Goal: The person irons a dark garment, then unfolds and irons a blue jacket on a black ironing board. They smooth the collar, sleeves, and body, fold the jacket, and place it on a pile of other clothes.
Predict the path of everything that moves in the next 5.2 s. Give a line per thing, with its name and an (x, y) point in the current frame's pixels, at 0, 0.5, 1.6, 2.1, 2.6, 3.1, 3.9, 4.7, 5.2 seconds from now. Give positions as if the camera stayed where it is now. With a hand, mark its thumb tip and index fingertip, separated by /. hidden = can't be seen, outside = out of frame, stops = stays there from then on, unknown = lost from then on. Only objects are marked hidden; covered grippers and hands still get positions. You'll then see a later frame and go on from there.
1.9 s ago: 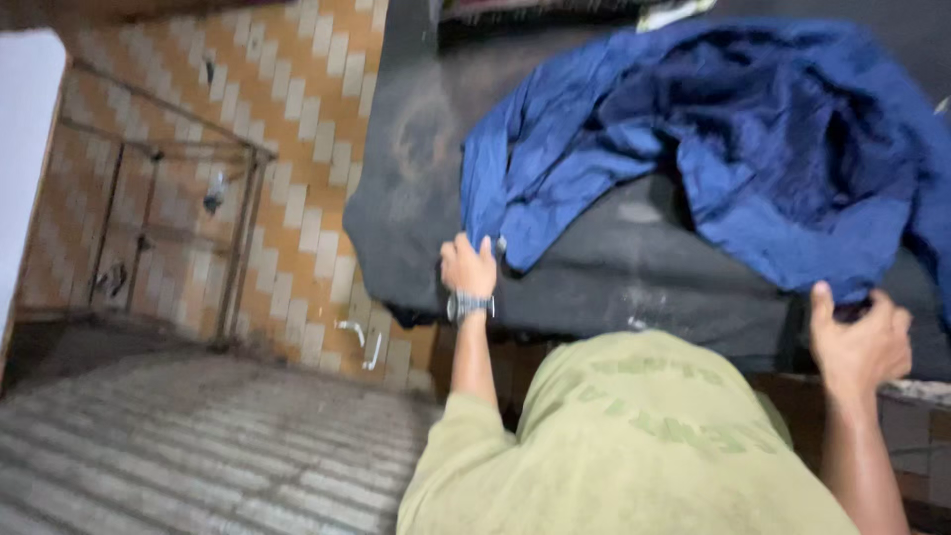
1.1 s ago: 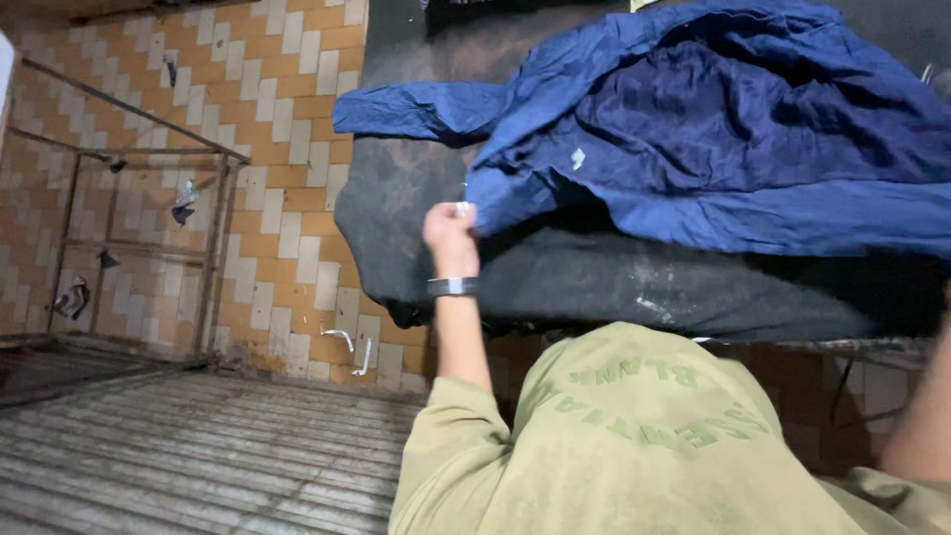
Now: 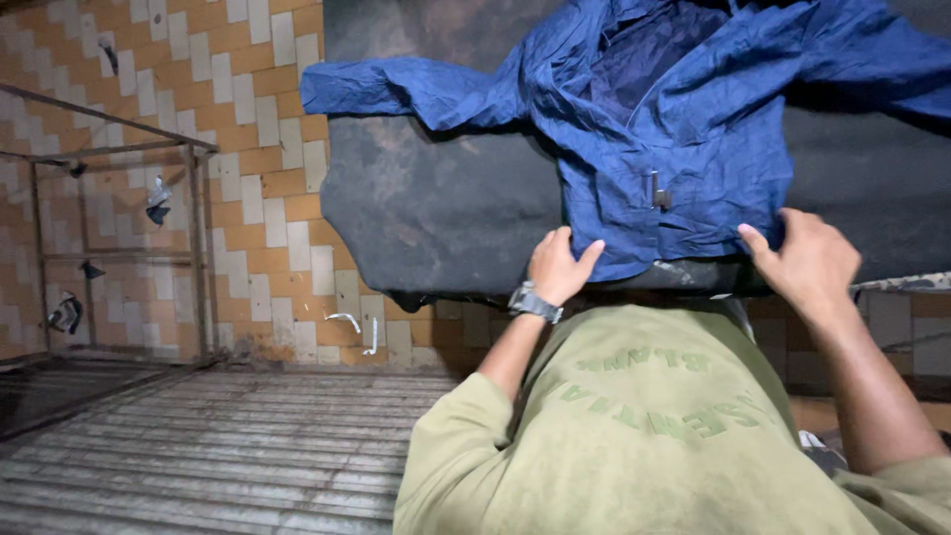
blue jacket: (669, 119) (669, 153) (679, 142) (683, 108) (691, 96) (697, 90) (701, 85) (718, 74) (715, 86)
left hand: (596, 241)/(570, 232) (603, 247)/(580, 224) outside outside outside outside outside outside outside
right hand: (757, 230)/(793, 221) (759, 252)/(776, 250) (734, 13)/(747, 18) outside outside outside outside outside outside

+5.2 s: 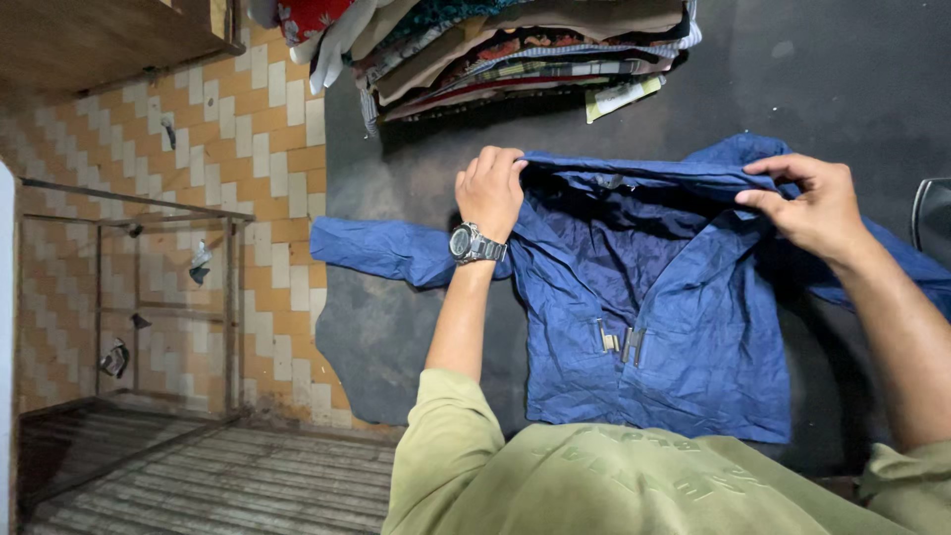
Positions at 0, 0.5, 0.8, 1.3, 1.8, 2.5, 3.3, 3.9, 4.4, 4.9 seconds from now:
blue jacket: (646, 290) (649, 273) (653, 271) (653, 272) (657, 265) (654, 247) (654, 256) (644, 275) (646, 282) (652, 275)
left hand: (522, 162)/(518, 157) (550, 132)/(542, 134) (580, 142)/(571, 127) (539, 159)/(515, 146) (673, 133)/(679, 112) (678, 80)/(681, 76) (639, 239)/(635, 243) (622, 361)/(615, 341) (620, 379)/(616, 349) (627, 374)/(627, 352)
right hand: (740, 196)/(748, 174) (734, 122)/(735, 140) (693, 160)/(701, 142) (695, 200)/(707, 166) (620, 327)/(648, 317) (649, 322)/(648, 318) (667, 349)/(669, 335) (647, 364)/(664, 332) (632, 372)/(641, 348) (638, 371)/(646, 344)

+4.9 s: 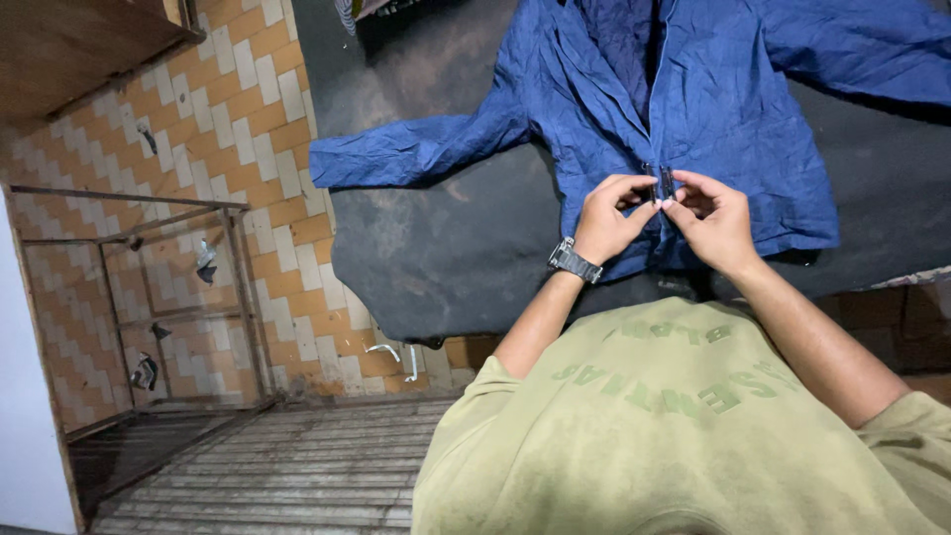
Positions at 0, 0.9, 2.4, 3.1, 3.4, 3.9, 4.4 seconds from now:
blue jacket: (669, 92) (668, 100) (665, 101) (664, 105) (664, 104) (663, 112) (663, 116)
left hand: (657, 203)/(653, 180) (652, 202)/(661, 181) (668, 204)/(649, 190) (654, 204)/(648, 190) (649, 208)/(635, 190) (588, 215)/(555, 202) (639, 227)/(614, 192)
right hand: (667, 205)/(671, 177) (672, 207)/(672, 182) (672, 205)/(682, 177) (670, 210)/(670, 185) (668, 205)/(668, 195) (788, 177)/(824, 159) (814, 179)/(832, 166)

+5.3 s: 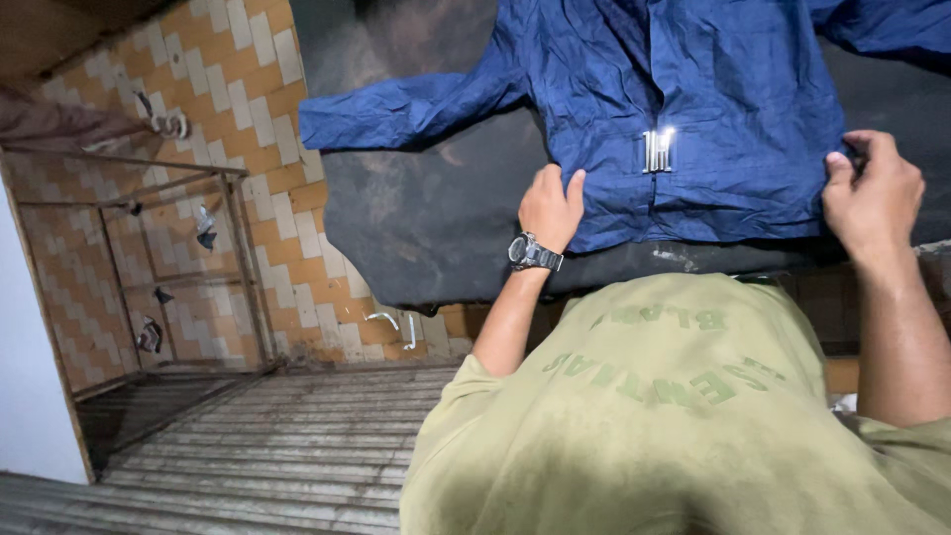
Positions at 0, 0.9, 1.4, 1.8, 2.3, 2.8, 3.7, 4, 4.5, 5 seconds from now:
blue jacket: (676, 74) (693, 111) (688, 118) (683, 109) (689, 105) (692, 102) (690, 89) (693, 81) (707, 78) (711, 70)
left hand: (582, 175)/(557, 175) (604, 246)/(566, 218) (612, 247)/(583, 216) (648, 224)/(657, 172) (664, 210)/(662, 167) (664, 210)/(662, 164) (658, 196)/(667, 129) (646, 191)/(665, 102) (654, 183)/(673, 93) (655, 181)/(659, 109)
right hand: (845, 164)/(858, 153) (863, 210)/(888, 196) (821, 224)/(840, 205) (683, 210)/(690, 170) (684, 207)/(679, 167) (687, 205)/(683, 164) (684, 191)/(681, 137) (682, 195)/(679, 109) (693, 190)/(695, 92) (698, 187)/(700, 83)

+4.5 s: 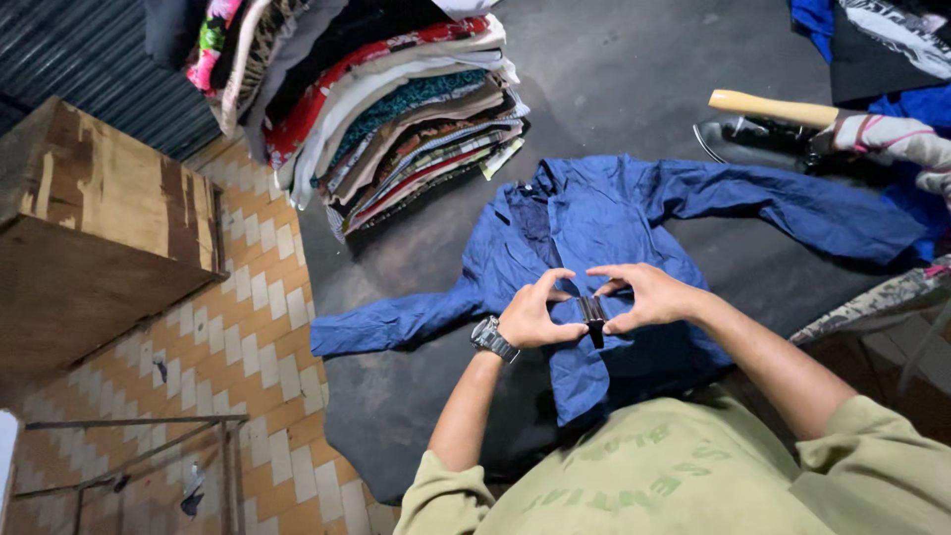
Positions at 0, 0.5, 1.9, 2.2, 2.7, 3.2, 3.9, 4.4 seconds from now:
blue jacket: (587, 260) (587, 255) (583, 274) (589, 270) (591, 265) (591, 262) (581, 286) (585, 282)
left hand: (580, 333)/(570, 273) (580, 331)/(565, 284) (597, 350)/(568, 324) (598, 348)/(573, 320) (580, 329)/(564, 297) (540, 288)/(531, 269) (592, 367)/(589, 336) (571, 369)/(566, 341)
right hand: (612, 333)/(586, 270) (614, 329)/(586, 264) (631, 346)/(602, 281) (626, 345)/(602, 289) (647, 311)/(636, 273) (668, 272)/(653, 252) (621, 370)/(605, 326) (625, 363)/(611, 319)

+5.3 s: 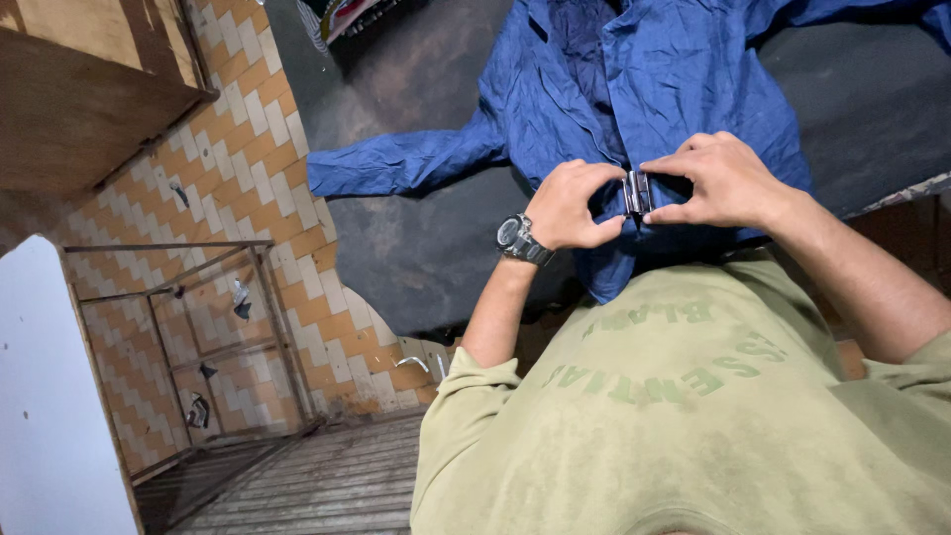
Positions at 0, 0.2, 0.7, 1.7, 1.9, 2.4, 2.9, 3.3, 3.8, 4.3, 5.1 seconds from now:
blue jacket: (632, 111) (634, 110) (631, 112) (647, 114) (650, 100) (647, 87) (650, 98) (665, 86) (664, 80) (655, 49) (655, 55)
left hand: (619, 222)/(623, 178) (614, 224)/(618, 179) (622, 224)/(614, 176) (555, 165)/(532, 148) (519, 75)/(495, 62) (495, 14)/(479, 16) outside outside/(493, 0) outside outside outside
right hand: (654, 224)/(645, 171) (654, 223)/(645, 169) (653, 228)/(644, 177) (785, 92)/(789, 70) outside outside outside outside outside (638, 69)/(673, 64) (644, 135)/(670, 82)

